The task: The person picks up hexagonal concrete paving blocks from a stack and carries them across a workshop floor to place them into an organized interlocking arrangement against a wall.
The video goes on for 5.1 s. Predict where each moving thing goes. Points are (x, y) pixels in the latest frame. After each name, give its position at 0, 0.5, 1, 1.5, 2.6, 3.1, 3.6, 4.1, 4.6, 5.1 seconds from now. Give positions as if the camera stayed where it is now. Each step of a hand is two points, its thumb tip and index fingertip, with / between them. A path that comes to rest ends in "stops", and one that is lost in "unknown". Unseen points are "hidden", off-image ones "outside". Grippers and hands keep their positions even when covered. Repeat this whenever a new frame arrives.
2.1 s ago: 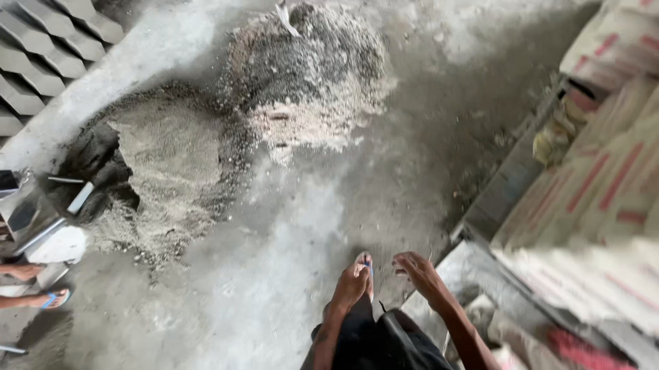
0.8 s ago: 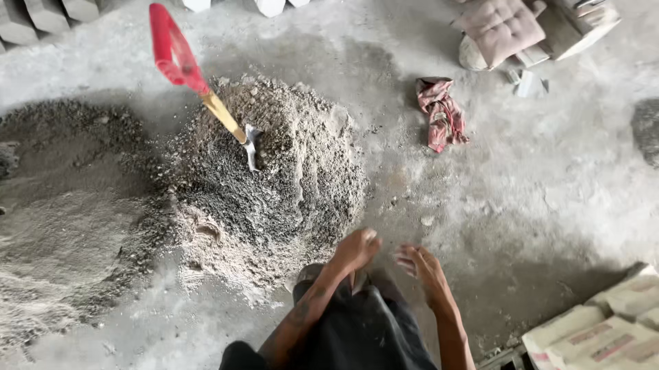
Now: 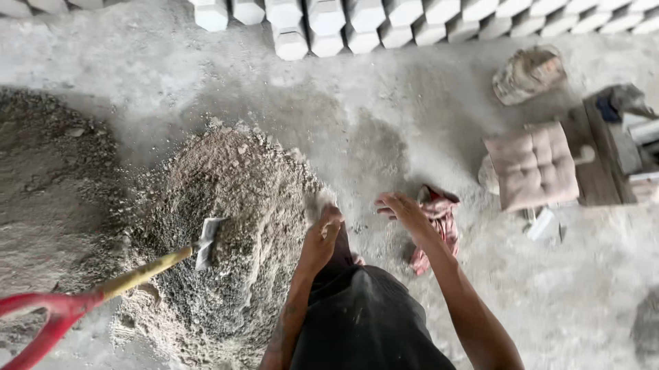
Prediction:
gray hexagonal concrete paving block: hidden (284, 14) (284, 14) (286, 8) (287, 27) (288, 31) (286, 28) (286, 28) (286, 28) hidden
gray hexagonal concrete paving block: hidden (284, 1) (284, 1) (284, 1) (284, 1) (284, 1) (284, 1) (283, 3) (291, 26) (291, 29)
left hand: (336, 221)/(342, 216) (287, 26)/(295, 35) outside outside/(270, 3) (269, 24)/(272, 33) (274, 35)/(275, 35) outside/(265, 9) outside/(267, 8) (270, 14)/(268, 19) (269, 20)/(271, 21)
right hand: (381, 195)/(376, 199) (309, 25)/(309, 44) outside outside/(303, 3) (295, 31)/(305, 21) (298, 35)/(306, 25) outside/(305, 7) outside/(304, 5) (300, 16)/(308, 16) (304, 23)/(307, 19)

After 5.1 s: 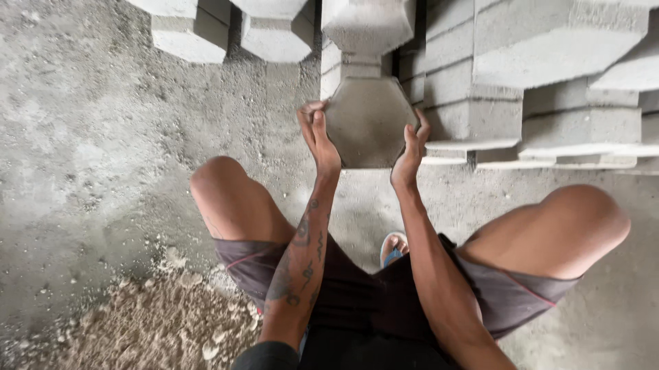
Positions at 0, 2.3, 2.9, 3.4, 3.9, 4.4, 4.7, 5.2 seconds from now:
gray hexagonal concrete paving block: (369, 123) outside outside outside hidden hidden hidden hidden

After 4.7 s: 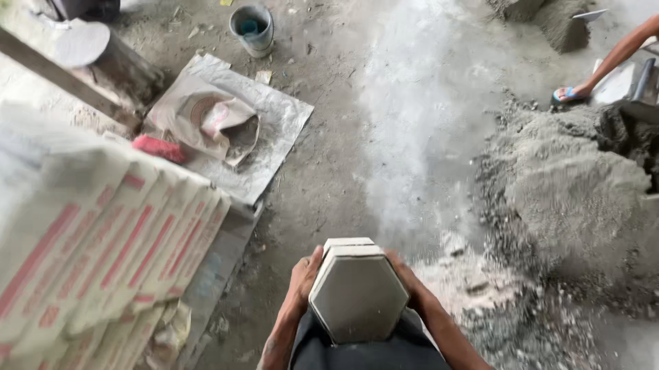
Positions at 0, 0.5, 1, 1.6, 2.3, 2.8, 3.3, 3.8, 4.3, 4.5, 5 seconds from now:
gray hexagonal concrete paving block: (358, 298) (362, 88) outside outside outside outside outside outside outside outside outside
left hand: (318, 250)/(309, 275) (338, 41)/(336, 69) outside outside outside outside outside outside outside outside outside
right hand: (381, 250)/(364, 263) (387, 57)/(380, 77) outside outside outside outside outside outside outside outside outside

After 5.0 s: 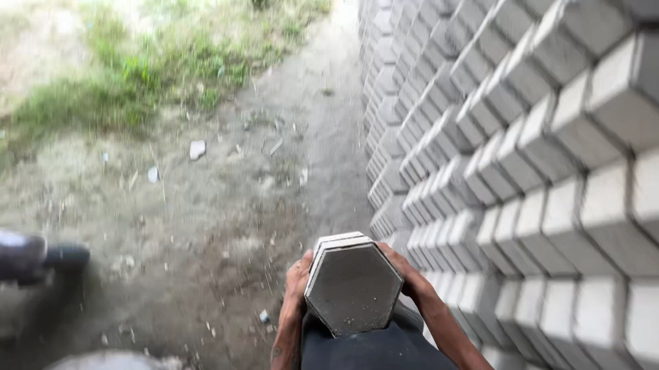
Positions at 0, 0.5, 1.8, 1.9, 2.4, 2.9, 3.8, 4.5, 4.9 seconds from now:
gray hexagonal concrete paving block: (353, 288) (308, 60) outside outside outside outside outside outside outside
left hand: (313, 250)/(317, 269) (284, 74)/(281, 88) outside outside outside outside outside outside outside
right hand: (374, 250)/(367, 253) (333, 50)/(330, 59) outside outside outside outside outside outside outside

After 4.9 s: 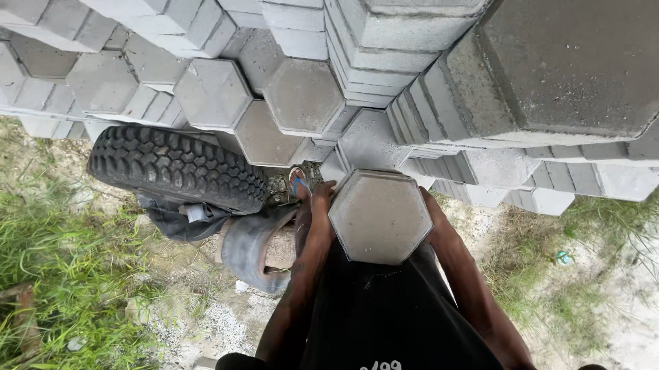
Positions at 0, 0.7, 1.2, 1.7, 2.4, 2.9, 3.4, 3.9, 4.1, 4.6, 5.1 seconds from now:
gray hexagonal concrete paving block: hidden hidden hidden (352, 134) (365, 172) (363, 158) (294, 122) (283, 67) (287, 71) hidden hidden
gray hexagonal concrete paving block: (380, 218) (377, 180) (370, 156) (265, 106) (259, 47) (259, 47) (259, 47) hidden hidden hidden hidden
left hand: (333, 185)/(338, 187) (332, 145)/(333, 154) (329, 131)/(328, 137) (252, 115)/(264, 114) (242, 79)/(244, 72) (233, 101)/(233, 80) (234, 133)/(249, 92) (237, 69)/(242, 46) (232, 73)/(235, 52) (454, 206)/(462, 206) outside
right hand: (423, 196)/(411, 201) (424, 186)/(414, 186) (422, 176)/(406, 174) (333, 123)/(336, 111) (378, 178)/(382, 188) (377, 172)/(380, 172) (314, 125)/(335, 140) (311, 63)/(333, 96) (329, 72)/(332, 98) (458, 211)/(426, 209) (652, 309)/(620, 284)

